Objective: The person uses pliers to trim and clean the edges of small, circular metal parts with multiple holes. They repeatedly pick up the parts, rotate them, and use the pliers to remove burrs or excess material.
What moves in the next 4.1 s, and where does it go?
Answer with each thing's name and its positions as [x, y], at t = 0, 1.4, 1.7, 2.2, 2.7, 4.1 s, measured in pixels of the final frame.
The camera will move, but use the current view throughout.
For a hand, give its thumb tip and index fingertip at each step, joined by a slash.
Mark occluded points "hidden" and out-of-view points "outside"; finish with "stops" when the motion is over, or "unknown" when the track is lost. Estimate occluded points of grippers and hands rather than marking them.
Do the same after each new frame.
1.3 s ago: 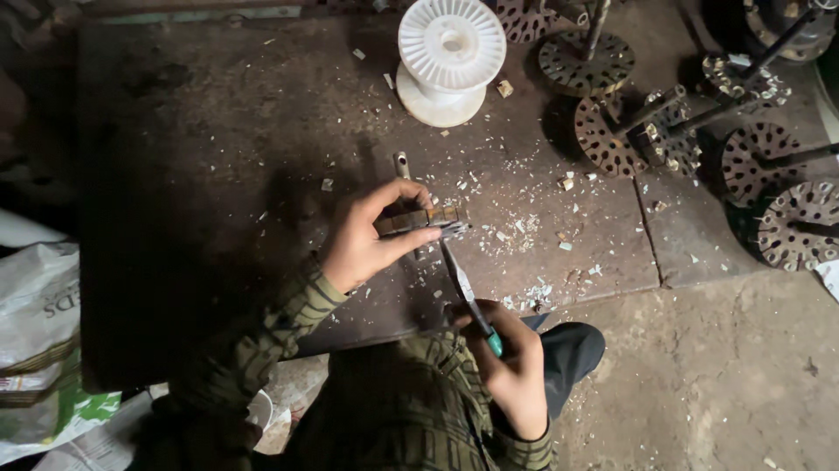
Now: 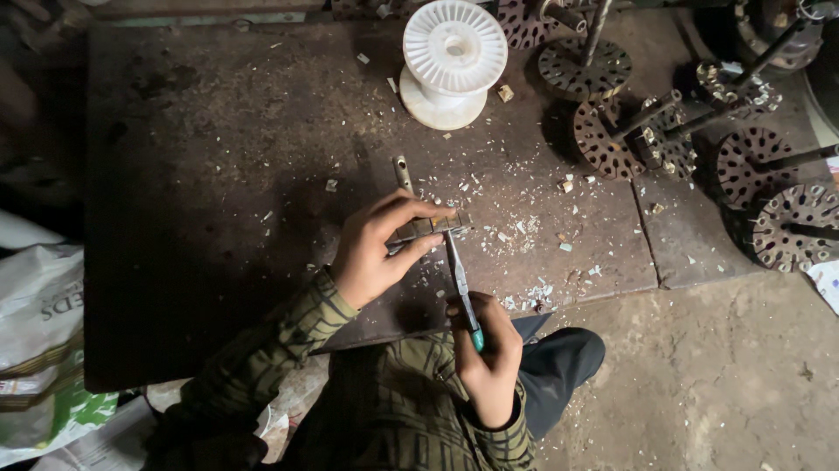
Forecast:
right hand: [463, 328]/[456, 311] [468, 328]/[458, 314] [465, 327]/[457, 315] [465, 337]/[460, 326] [472, 347]/[468, 341] [499, 339]/[501, 327]

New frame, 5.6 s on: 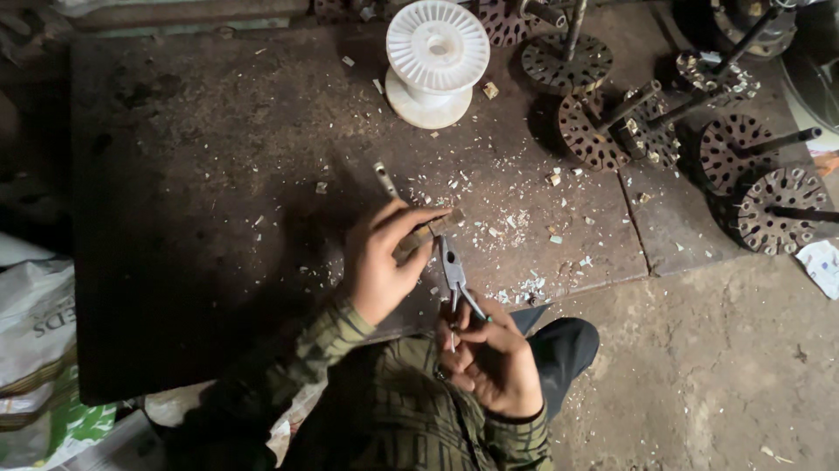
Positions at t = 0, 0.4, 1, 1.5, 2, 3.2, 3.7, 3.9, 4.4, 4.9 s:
slotted metal stator disc with shaft: [419, 233] [427, 247] [450, 264] [458, 270] [472, 271] [468, 250] [417, 257] [394, 253] [417, 256] [425, 256]
green-handled needle-nose pliers: [458, 288] [470, 310] [507, 337] [525, 355] [539, 329] [636, 382] [484, 331] [515, 346] [500, 329] [508, 312]
left hand: [427, 237]/[439, 208] [440, 272]/[448, 241] [473, 300]/[485, 275] [476, 306]/[453, 282] [485, 276]/[479, 259] [454, 246]/[450, 236] [406, 265]/[402, 259] [406, 269]/[407, 257] [432, 285]/[443, 270] [438, 286]/[453, 269]
right hand: [469, 330]/[464, 319] [494, 337]/[476, 316] [522, 356]/[515, 325] [522, 369]/[523, 355] [630, 346]/[643, 347] [566, 319]/[590, 308] [481, 354]/[496, 314] [509, 358]/[544, 332] [519, 369]/[510, 329] [535, 341]/[520, 308]

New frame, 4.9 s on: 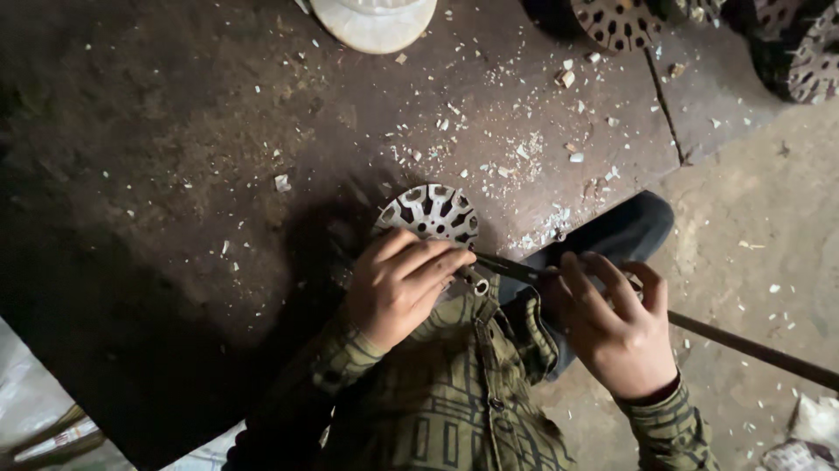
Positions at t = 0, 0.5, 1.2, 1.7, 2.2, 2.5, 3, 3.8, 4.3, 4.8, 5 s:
slotted metal stator disc with shaft: [426, 234] [435, 227] [430, 216] [430, 203] [438, 216] [431, 220] [437, 220] [429, 239] stops
green-handled needle-nose pliers: [535, 276] [542, 251] [531, 268] [509, 281] [528, 270] [522, 273] [508, 279] [522, 297] [511, 308] stops
left hand: [448, 268]/[466, 250] [457, 262]/[474, 248] [450, 253]/[472, 236] [467, 241]/[470, 220] [469, 254]/[458, 253] [467, 253]/[457, 254] [454, 253]/[462, 245] [442, 265]/[464, 250] [448, 264]/[467, 246] [451, 265]/[466, 252] [450, 265]/[466, 253]
right hand: [568, 306]/[550, 274] [588, 275]/[563, 258] [583, 301]/[562, 284] [519, 329]/[513, 296] [568, 305]/[557, 287] [560, 311]/[547, 286] [517, 319]/[525, 290] [531, 332]/[532, 307] [539, 349]/[507, 299] [538, 349]/[507, 295] [529, 349]/[511, 302]

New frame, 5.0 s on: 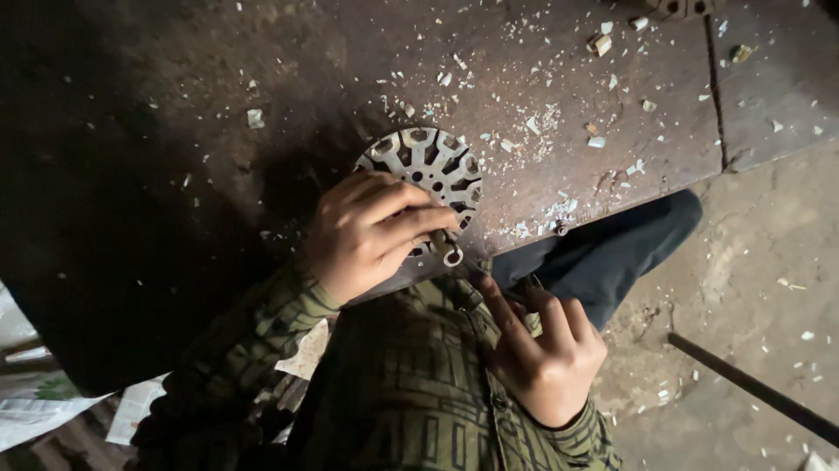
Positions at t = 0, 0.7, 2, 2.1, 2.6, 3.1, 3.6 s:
slotted metal stator disc with shaft: [417, 192] [419, 216] [425, 241] [437, 241] [433, 232] [430, 217] [385, 161]
green-handled needle-nose pliers: [496, 290] [529, 293] [581, 331] [586, 367] [547, 292] [531, 285] [482, 261]
left hand: [435, 228]/[453, 216] [428, 244]/[447, 230] [449, 240]/[453, 222] [458, 253]/[464, 228] [413, 181]/[420, 154] [423, 149]/[434, 149] [356, 78]/[343, 90]
right hand: [505, 335]/[492, 277] [511, 317]/[540, 277] [572, 325]/[604, 303] [540, 335]/[587, 310] [539, 312]/[581, 288] [503, 326]/[501, 306] [463, 302]/[458, 286]

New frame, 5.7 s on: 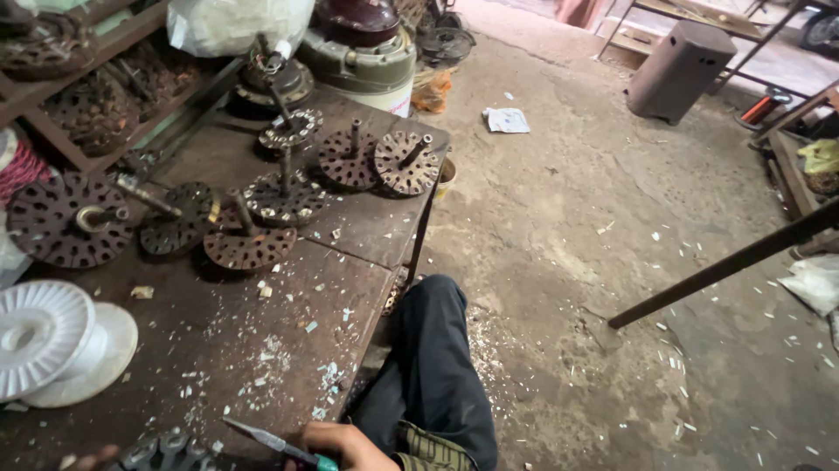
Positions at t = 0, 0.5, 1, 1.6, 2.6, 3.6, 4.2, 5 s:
slotted metal stator disc with shaft: [164, 457] [121, 461] outside outside outside outside outside outside
green-handled needle-nose pliers: [286, 449] [285, 406] [260, 434] [150, 453] [160, 445] [147, 413] [95, 417] [121, 398]
left hand: [86, 449]/[109, 428] [67, 458]/[80, 428] [58, 469]/[75, 447] [71, 457]/[64, 431] [96, 454]/[89, 428] [102, 457]/[74, 440] [122, 442]/[89, 443] [104, 451]/[75, 446]
right hand: [299, 465]/[308, 467] [305, 444]/[281, 432] outside/[263, 467] [203, 456]/[155, 449] [212, 443]/[168, 442] [189, 384]/[173, 398] [119, 384]/[130, 385] [153, 356]/[148, 365]

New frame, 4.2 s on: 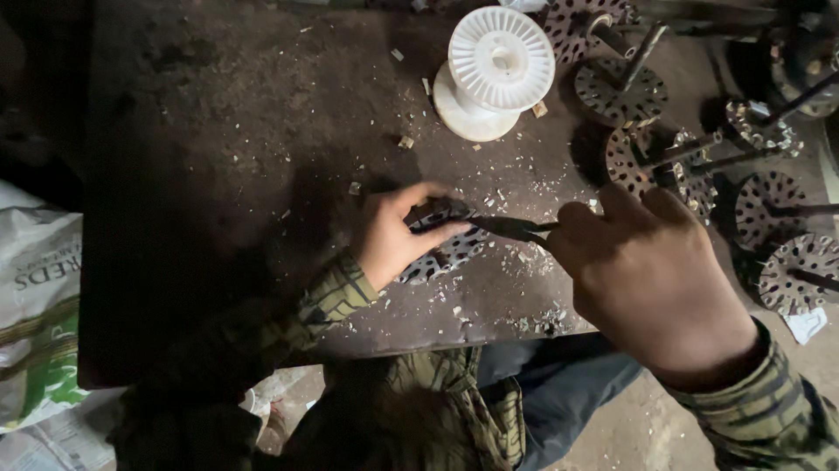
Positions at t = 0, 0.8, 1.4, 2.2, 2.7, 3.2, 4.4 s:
slotted metal stator disc with shaft: [438, 242] [438, 239] [439, 238] [439, 245] [428, 249] [432, 254] [422, 252]
green-handled needle-nose pliers: [531, 232] [528, 224] [527, 221] [544, 284] [515, 289] [499, 303] [476, 301]
left hand: [460, 225]/[447, 197] [459, 223]/[451, 196] [462, 222]/[452, 195] [460, 230]/[444, 145] [462, 236]/[473, 215] [465, 241]/[458, 221] [446, 246]/[445, 215]
right hand: [577, 241]/[577, 249] [589, 238]/[574, 235] [589, 242]/[571, 236] [569, 340]/[561, 307] [525, 340]/[524, 314] [501, 343]/[501, 319] [475, 350]/[459, 328]

